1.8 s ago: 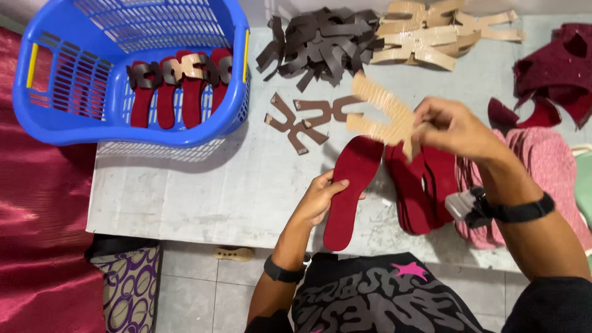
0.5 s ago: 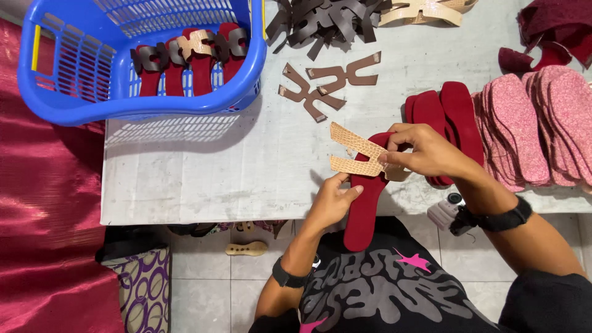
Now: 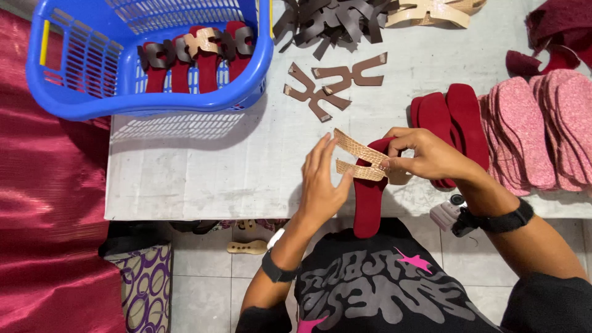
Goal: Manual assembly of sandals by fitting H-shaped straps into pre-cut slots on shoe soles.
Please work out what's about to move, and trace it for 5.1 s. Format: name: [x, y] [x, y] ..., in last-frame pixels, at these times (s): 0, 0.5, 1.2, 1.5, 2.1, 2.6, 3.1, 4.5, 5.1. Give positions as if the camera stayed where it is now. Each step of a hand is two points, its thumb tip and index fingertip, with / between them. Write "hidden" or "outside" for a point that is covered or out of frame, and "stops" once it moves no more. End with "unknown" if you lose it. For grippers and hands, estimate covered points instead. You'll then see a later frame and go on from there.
dark red sandal sole: [369, 189] [367, 187] [365, 184] [365, 184] [352, 178] [354, 157] [354, 157] [346, 195] [346, 192]
beige textured H-shaped strap: [376, 165] [369, 167] [367, 163] [366, 162] [360, 155] [362, 170] [360, 173] [368, 171] [371, 170]
left hand: [350, 170]/[333, 137] [359, 169]/[355, 142] [357, 161]/[353, 145] [356, 160]/[351, 143] [337, 150]/[335, 137] [344, 156]/[343, 146] [343, 154]/[342, 146] [353, 155]/[356, 142] [355, 153]/[359, 142]
right hand: [384, 165]/[389, 164] [377, 170]/[379, 167] [371, 161]/[379, 158] [368, 158]/[377, 155] [387, 133]/[392, 119] [382, 140]/[381, 122] [384, 145]/[373, 131] [372, 161]/[371, 160] [375, 161]/[373, 159]

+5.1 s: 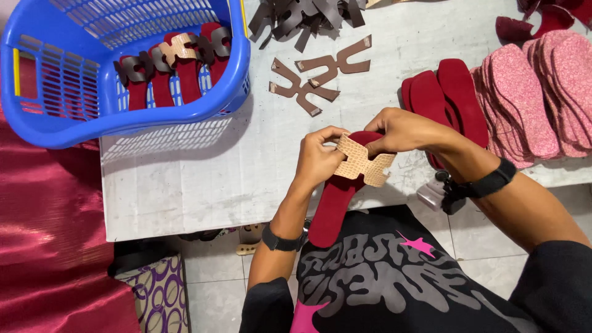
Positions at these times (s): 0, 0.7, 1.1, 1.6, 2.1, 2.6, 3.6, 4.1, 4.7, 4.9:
dark red sandal sole: [340, 189] [350, 196] [358, 184] [368, 198] [373, 206] [370, 211] [376, 206] [427, 203] [471, 202] [475, 199]
beige textured H-shaped strap: [364, 164] [368, 171] [389, 160] [393, 174] [391, 179] [389, 185] [393, 187] [449, 185] [493, 180] [493, 178]
left hand: [347, 148]/[350, 136] [350, 159]/[354, 139] [344, 177]/[335, 152] [364, 178]/[362, 163] [370, 182]/[370, 173] [367, 186]/[371, 183] [375, 187]/[374, 176] [426, 183]/[431, 168] [469, 179]/[466, 170] [469, 177]/[468, 168]
right hand: [367, 154]/[365, 152] [374, 164]/[370, 159] [394, 150]/[384, 145] [399, 163]/[390, 158] [400, 169]/[397, 167] [396, 173]/[392, 171] [406, 180]/[407, 178] [459, 180]/[452, 171] [505, 162]/[510, 155] [507, 161]/[503, 154]

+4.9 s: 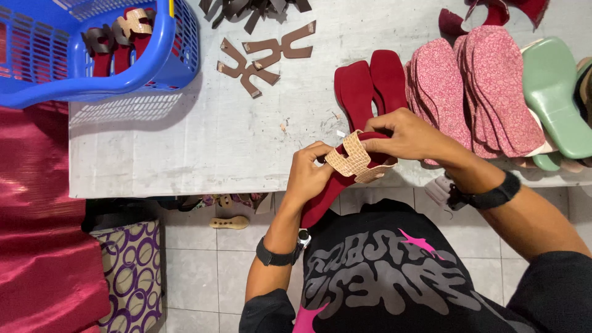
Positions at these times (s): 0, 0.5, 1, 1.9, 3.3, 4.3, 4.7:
dark red sandal sole: [340, 180] [346, 176] [346, 173] [341, 178] [336, 177] [306, 183] [277, 179]
beige textured H-shaped strap: [358, 162] [363, 155] [367, 150] [365, 157] [351, 157] [320, 161] [293, 157]
left hand: [340, 160]/[342, 151] [346, 157]/[347, 149] [350, 151]/[351, 145] [346, 156]/[346, 149] [335, 158]/[335, 153] [303, 163]/[305, 159] [277, 161]/[280, 154]
right hand: [365, 145]/[368, 139] [373, 145]/[370, 143] [371, 138]/[362, 136] [370, 152]/[364, 151] [364, 148]/[360, 143] [329, 155]/[329, 151] [302, 149]/[309, 151]

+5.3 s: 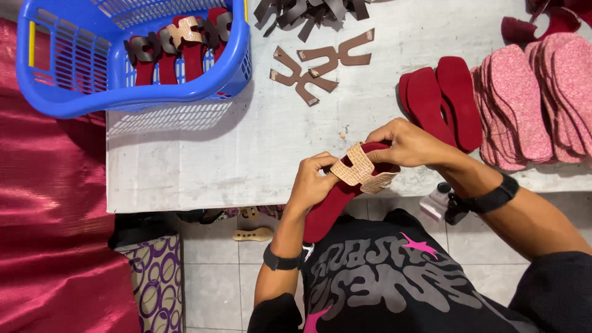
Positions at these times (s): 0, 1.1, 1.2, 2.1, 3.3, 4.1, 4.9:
dark red sandal sole: [341, 191] [341, 195] [344, 191] [373, 198] [352, 178] [350, 180] [361, 174]
beige textured H-shaped strap: [363, 172] [361, 176] [362, 175] [372, 180] [340, 152] [336, 152] [344, 151]
left hand: [347, 171]/[346, 165] [327, 181]/[342, 168] [319, 167]/[342, 162] [365, 162]/[369, 154] [330, 136]/[339, 128] stops
right hand: [368, 161]/[365, 157] [365, 168]/[359, 157] [366, 168]/[361, 154] [368, 164]/[370, 126] [367, 154]/[360, 136] [365, 167]/[353, 139] [359, 149]/[356, 139]

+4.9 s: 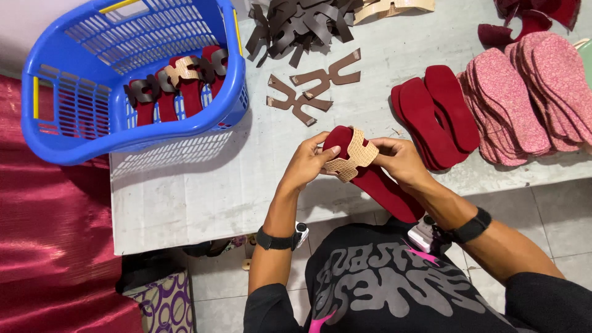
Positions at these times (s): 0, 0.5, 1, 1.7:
dark red sandal sole: [373, 179] [385, 191] [391, 197] [393, 200]
beige textured H-shaped strap: [353, 158] [363, 175] [367, 177] [369, 182]
left hand: [338, 148]/[343, 138] [350, 168]/[352, 155] [355, 169]/[356, 160] [360, 174]/[358, 165]
right hand: [367, 155]/[362, 146] [374, 167]/[369, 163] [377, 171]/[370, 168] [378, 180]/[372, 176]

